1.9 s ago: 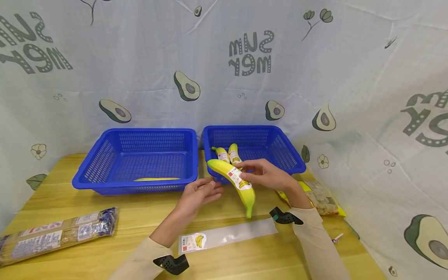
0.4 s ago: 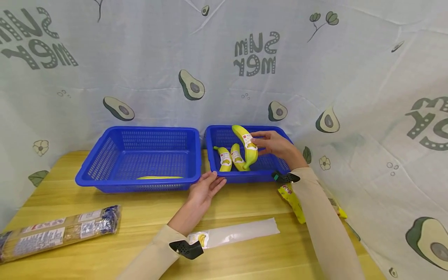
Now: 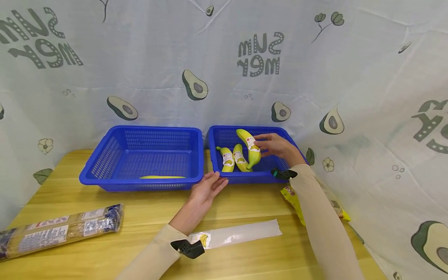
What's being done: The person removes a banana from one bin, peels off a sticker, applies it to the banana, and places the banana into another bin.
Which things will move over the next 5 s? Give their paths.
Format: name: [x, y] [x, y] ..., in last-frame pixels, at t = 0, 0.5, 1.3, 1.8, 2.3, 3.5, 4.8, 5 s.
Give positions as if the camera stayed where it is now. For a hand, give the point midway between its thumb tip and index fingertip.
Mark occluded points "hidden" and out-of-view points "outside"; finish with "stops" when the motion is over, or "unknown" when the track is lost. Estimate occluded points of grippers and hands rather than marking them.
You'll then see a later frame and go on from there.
yellow banana with label: [251, 146] [251, 149] [254, 155] stops
left hand: [225, 174] [225, 174] [225, 174] [224, 174] [225, 174] [221, 188] [159, 185] [149, 185]
right hand: [261, 141] [261, 144] [266, 153] [266, 157] [267, 155] [263, 139] [218, 138] [210, 141]

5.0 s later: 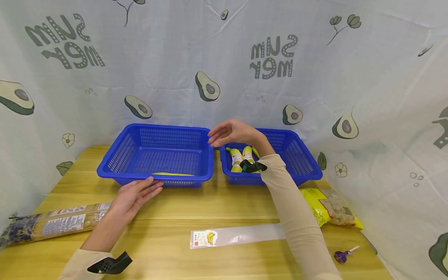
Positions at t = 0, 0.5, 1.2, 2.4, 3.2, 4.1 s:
yellow banana: [173, 174] [173, 174] [173, 174] [173, 174] [173, 174] [169, 160]
left hand: [160, 181] [145, 177] [127, 173] [122, 172] [105, 168] [107, 169]
right hand: [220, 141] [200, 150] [174, 168] [186, 148] [184, 157] [185, 160]

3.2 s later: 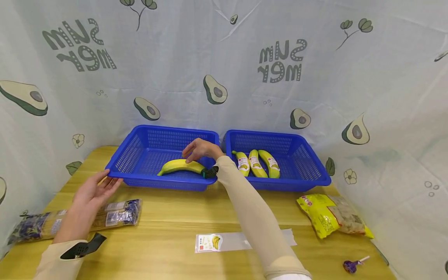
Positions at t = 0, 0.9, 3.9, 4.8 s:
yellow banana: [182, 165] [178, 164] [238, 196] [246, 205]
right hand: [191, 159] [191, 163] [240, 182] [247, 198]

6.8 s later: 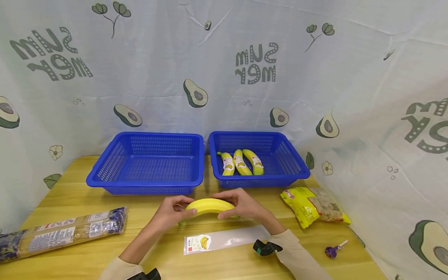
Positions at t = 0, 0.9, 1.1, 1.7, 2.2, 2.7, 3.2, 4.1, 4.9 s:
banana sticker: [198, 243] [198, 243] [198, 243] [198, 243] [198, 243] [200, 244] [205, 242] [214, 226] [217, 225]
white sticker backing strip: [232, 238] [232, 238] [232, 238] [232, 238] [232, 238] [233, 238] [235, 235] [238, 217] [240, 216]
left hand: [204, 209] [205, 214] [205, 214] [202, 227] [198, 245] [198, 249] [205, 248] [216, 228] [213, 224]
right hand: [223, 207] [224, 209] [225, 209] [227, 210] [226, 210] [228, 209] [228, 205] [217, 226] [220, 225]

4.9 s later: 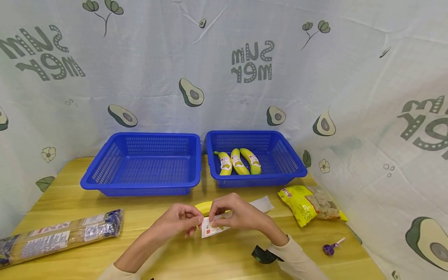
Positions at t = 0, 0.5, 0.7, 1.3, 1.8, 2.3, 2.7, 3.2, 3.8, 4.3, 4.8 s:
banana sticker: [215, 226] [218, 224] [217, 224] [221, 220] [218, 216] [217, 212] [212, 208] stops
white sticker backing strip: [238, 216] [236, 216] [237, 222] [239, 236] stops
left hand: [211, 225] [207, 225] [206, 230] [205, 233] [215, 218] [212, 212] [207, 210] [207, 209] [210, 208] stops
right hand: [218, 226] [222, 223] [223, 222] [225, 216] [219, 212] [220, 208] [224, 204] [225, 202] [224, 202] [221, 206] [222, 209]

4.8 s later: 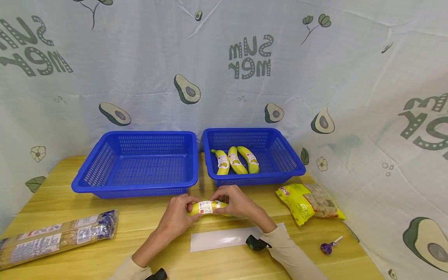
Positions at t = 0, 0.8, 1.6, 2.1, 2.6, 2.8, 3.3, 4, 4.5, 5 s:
yellow banana: [208, 208] [209, 211] [217, 216] [229, 215] [246, 201] [248, 191] [246, 172] [244, 150] [247, 138] [249, 142]
banana sticker: [209, 207] [209, 211] [216, 216] [231, 216] [249, 202] [250, 193] [249, 176] [247, 154] [249, 140] [251, 144]
left hand: [208, 212] [205, 216] [212, 216] [212, 196] [218, 190] [223, 186] [222, 179] stops
right hand: [219, 209] [218, 209] [218, 212] [231, 211] [250, 195] [252, 183] [253, 166] [253, 144] [257, 132] [258, 137]

